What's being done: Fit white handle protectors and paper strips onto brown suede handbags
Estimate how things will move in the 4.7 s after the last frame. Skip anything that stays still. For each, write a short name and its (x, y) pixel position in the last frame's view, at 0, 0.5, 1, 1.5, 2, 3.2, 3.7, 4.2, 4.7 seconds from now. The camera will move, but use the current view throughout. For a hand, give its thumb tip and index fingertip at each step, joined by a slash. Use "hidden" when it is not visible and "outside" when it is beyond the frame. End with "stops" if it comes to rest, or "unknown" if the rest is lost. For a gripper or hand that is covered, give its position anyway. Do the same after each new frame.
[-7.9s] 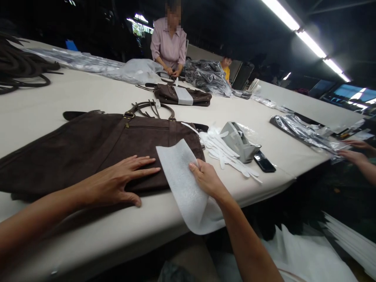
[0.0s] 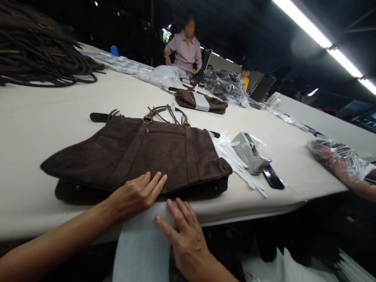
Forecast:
wide white paper strip: (143, 244) (157, 228) (158, 162) (162, 166) (166, 151) (166, 152) (165, 160) (162, 168) (159, 168)
left hand: (151, 188)/(166, 180) (145, 188)/(163, 180) (147, 154)/(150, 143) (175, 146)/(178, 142) (172, 149)/(180, 144) (172, 149)/(180, 146) (173, 141)/(172, 132) unknown
right hand: (176, 233)/(157, 221) (174, 187)/(167, 187) (169, 168)/(174, 174) (174, 168)/(182, 171) (168, 122)/(165, 123) (170, 110)/(170, 107) (175, 112)/(176, 113) (173, 148)/(172, 150) (172, 151)/(170, 151)

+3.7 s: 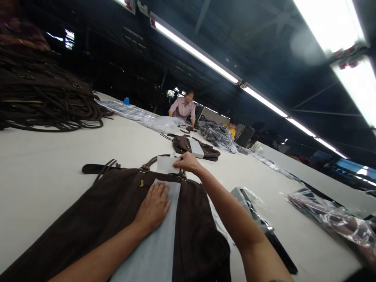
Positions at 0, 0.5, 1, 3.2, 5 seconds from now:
wide white paper strip: (156, 227) (150, 241) (146, 241) (149, 236) (149, 235)
right hand: (175, 167)/(176, 167) (168, 210)/(166, 211) (166, 213)/(164, 212) (164, 202)/(168, 205) (166, 184)/(174, 189)

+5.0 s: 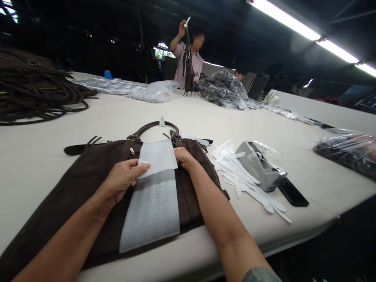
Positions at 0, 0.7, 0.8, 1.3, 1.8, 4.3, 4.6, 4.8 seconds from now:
wide white paper strip: (154, 196) (155, 194) (155, 194) (155, 193) (155, 195) (156, 186) stops
piece of clear tape: hidden hidden hidden hidden hidden (286, 179) (282, 175) (289, 188)
left hand: (154, 166)/(150, 167) (155, 177)/(148, 178) (154, 177)/(147, 178) (150, 175)/(144, 173) (146, 176)/(162, 162) unknown
right hand: (164, 151)/(173, 154) (166, 145)/(169, 156) (165, 151)/(169, 157) (167, 158)/(167, 157) (159, 177)/(164, 169) (290, 179)/(288, 186) (287, 180)/(285, 185) (292, 185)/(289, 190)

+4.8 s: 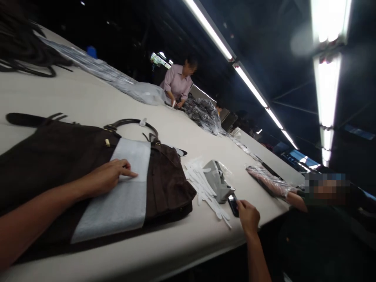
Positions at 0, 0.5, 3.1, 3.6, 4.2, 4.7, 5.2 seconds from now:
piece of clear tape: (235, 200) (136, 179) (140, 180) stops
piece of clear tape: hidden hidden hidden (236, 191) (226, 192) (131, 177) (127, 180)
right hand: (237, 197)/(235, 201) (139, 172)/(139, 175) (234, 177)/(235, 180) (237, 191)/(236, 196) (224, 192)/(222, 193) (127, 173)/(129, 175) (127, 181)/(134, 178)

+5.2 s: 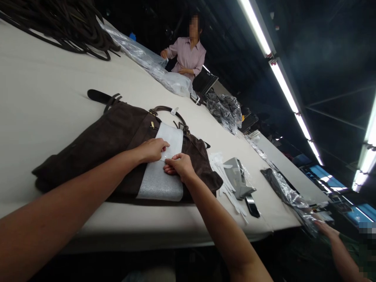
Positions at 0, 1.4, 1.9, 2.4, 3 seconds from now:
piece of clear tape: hidden hidden (258, 194) (255, 198) (159, 152)
right hand: (166, 161)/(172, 159) (250, 179)/(250, 184) (260, 193)/(258, 197) (257, 194)/(252, 196) (158, 151)/(160, 155)

